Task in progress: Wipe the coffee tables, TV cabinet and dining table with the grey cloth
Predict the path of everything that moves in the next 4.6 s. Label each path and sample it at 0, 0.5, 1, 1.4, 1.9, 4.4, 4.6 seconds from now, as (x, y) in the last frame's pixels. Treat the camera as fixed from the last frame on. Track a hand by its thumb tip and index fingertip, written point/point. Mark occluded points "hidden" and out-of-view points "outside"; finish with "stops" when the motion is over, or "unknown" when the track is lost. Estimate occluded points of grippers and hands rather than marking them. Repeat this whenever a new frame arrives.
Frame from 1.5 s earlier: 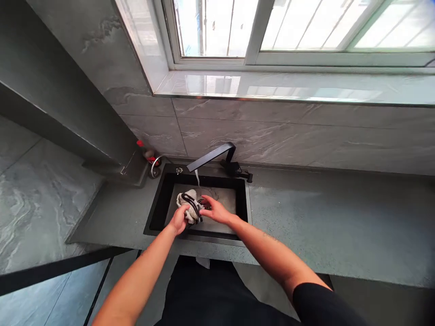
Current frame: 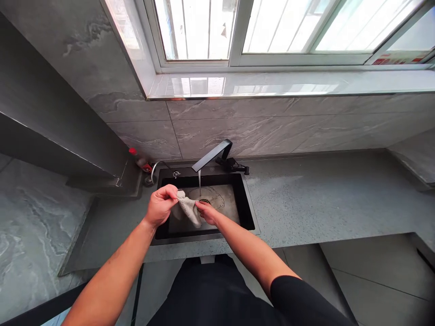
grey cloth: (189, 209) (191, 204) (200, 194) (201, 191) (198, 184) (200, 192) (197, 192)
left hand: (181, 199)/(175, 200) (185, 193)/(184, 190) (204, 212)/(200, 195) (202, 190)/(201, 182) (192, 172)/(189, 172) unknown

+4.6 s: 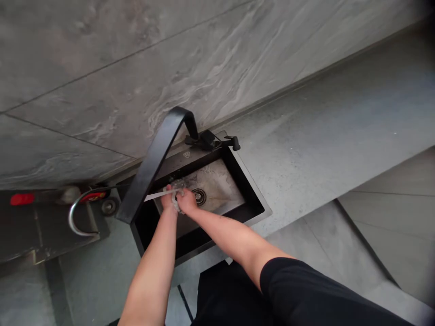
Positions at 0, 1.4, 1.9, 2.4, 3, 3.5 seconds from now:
grey cloth: (176, 200) (178, 192) (182, 195) (174, 197) (178, 199) (191, 196)
right hand: (179, 193)/(178, 193) (175, 200)/(174, 193) (179, 187)/(182, 188) (189, 190)/(192, 186) (176, 200)/(178, 198) (187, 183)/(187, 183)

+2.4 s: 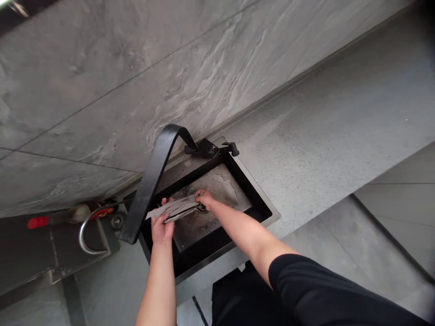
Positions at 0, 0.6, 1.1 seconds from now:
grey cloth: (178, 208) (182, 210) (195, 205)
left hand: (167, 214)/(159, 208) (176, 191)/(181, 196) (189, 196)/(192, 196)
right hand: (193, 200)/(195, 195) (180, 211)/(182, 209) (190, 192)/(190, 193)

